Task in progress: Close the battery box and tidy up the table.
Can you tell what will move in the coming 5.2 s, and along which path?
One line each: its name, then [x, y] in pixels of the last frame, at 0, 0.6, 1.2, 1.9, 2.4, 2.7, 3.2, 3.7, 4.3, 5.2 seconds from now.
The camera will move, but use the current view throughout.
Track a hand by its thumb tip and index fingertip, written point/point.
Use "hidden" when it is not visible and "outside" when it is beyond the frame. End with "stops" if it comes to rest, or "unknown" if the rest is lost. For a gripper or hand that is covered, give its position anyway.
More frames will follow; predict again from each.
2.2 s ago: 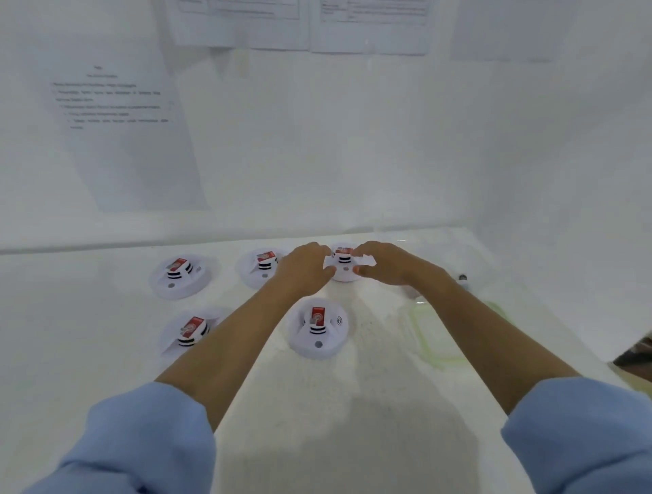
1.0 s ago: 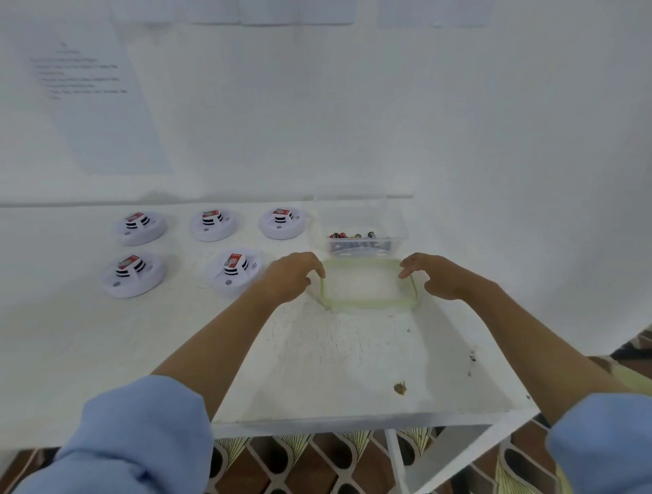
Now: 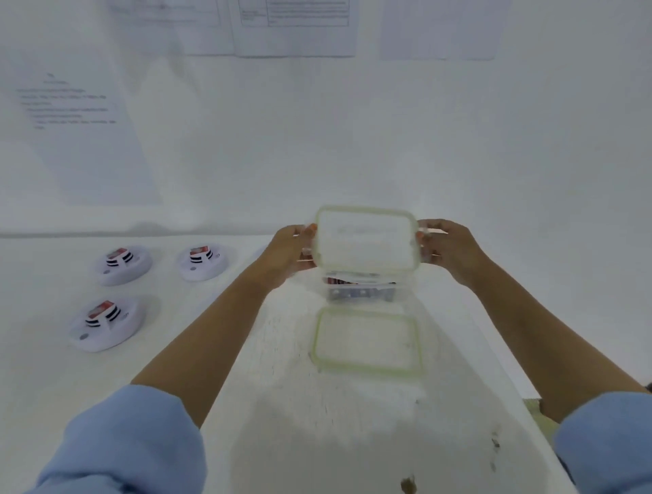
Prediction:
clear plastic lid with green rim: [367, 240] [353, 224] [355, 228] [354, 226] [354, 227] [353, 227] [347, 226] stops
left hand: [317, 231]/[318, 237] [320, 222]/[299, 219] [323, 226]/[304, 224] [322, 223]/[304, 223] [322, 230]/[307, 224] [321, 225]/[303, 224] [315, 228]/[300, 223] [314, 230]/[301, 222] [315, 229]/[304, 229] [338, 245]/[342, 224]
right hand: [417, 237]/[417, 230] [385, 224]/[397, 218] [389, 225]/[389, 223] [387, 220]/[392, 219] [385, 225]/[392, 223] [385, 222]/[393, 225] [378, 222]/[386, 222] [379, 225]/[386, 226] [381, 224]/[387, 229] [353, 210]/[351, 201]

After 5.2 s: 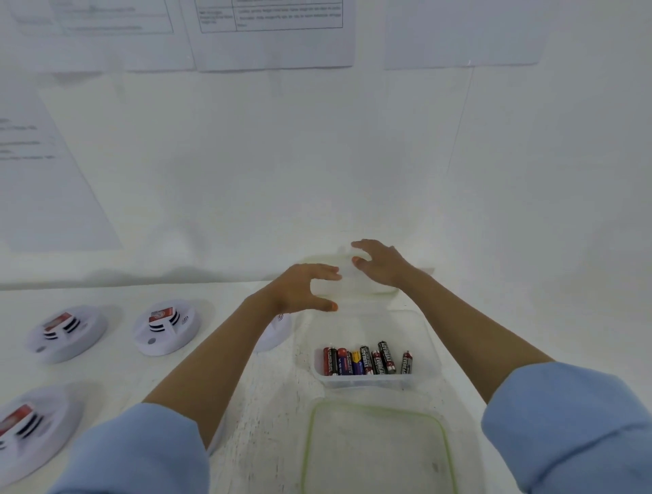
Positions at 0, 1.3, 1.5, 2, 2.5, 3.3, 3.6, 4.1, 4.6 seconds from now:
clear plastic lid with green rim: [378, 455] [378, 455] [378, 455] [378, 455] [378, 470] [374, 327] [370, 330] [370, 335] [367, 335]
left hand: [337, 306]/[342, 275] [337, 293]/[333, 269] [340, 312]/[334, 283] [326, 436]/[337, 398] [263, 487]/[302, 471] [312, 324]/[308, 323] [317, 332]/[308, 323] [318, 330]/[310, 330] [317, 333]/[308, 329]
right hand: [355, 256]/[352, 241] [357, 285]/[350, 270] [361, 316]/[354, 298] [431, 464]/[399, 415] outside [425, 317]/[435, 319] [413, 320]/[418, 316] [415, 324]/[423, 331] [419, 329]/[414, 324]

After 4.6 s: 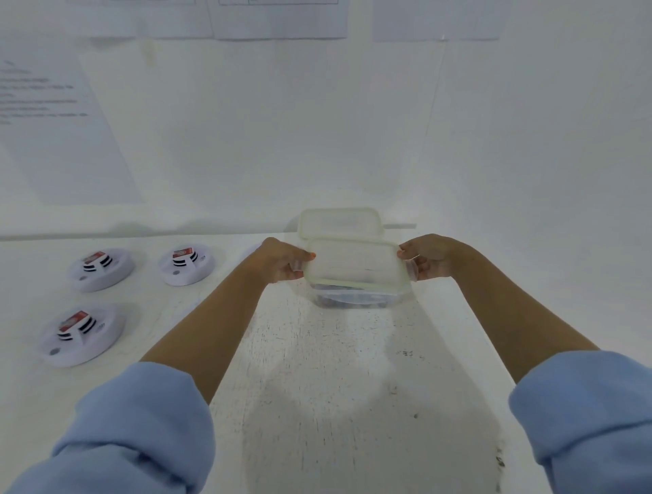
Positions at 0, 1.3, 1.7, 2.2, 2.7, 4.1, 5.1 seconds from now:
left hand: [316, 261]/[308, 257] [306, 274]/[300, 276] [308, 271]/[306, 269] [305, 276]/[299, 272] [305, 275]/[296, 270] [346, 306]/[341, 252] [338, 298]/[333, 252]
right hand: [398, 260]/[394, 257] [390, 263]/[387, 266] [391, 258]/[385, 257] [388, 263]/[389, 264] [377, 264]/[395, 250] [342, 255]/[344, 246] [360, 297]/[351, 254]

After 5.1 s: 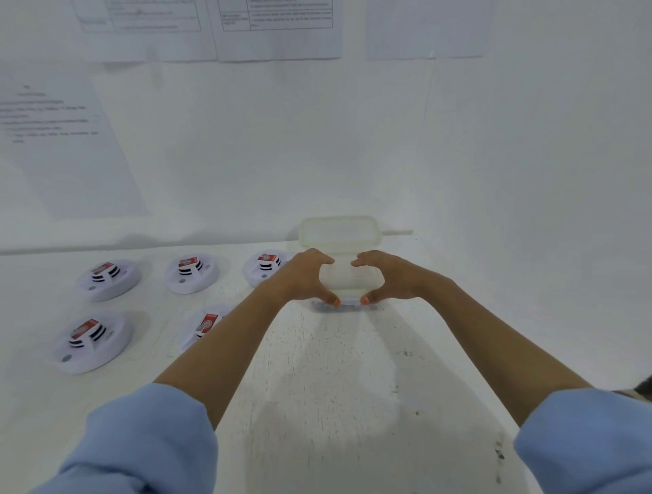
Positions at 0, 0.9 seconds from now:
left hand: [339, 301]/[333, 258] [339, 287]/[330, 250]

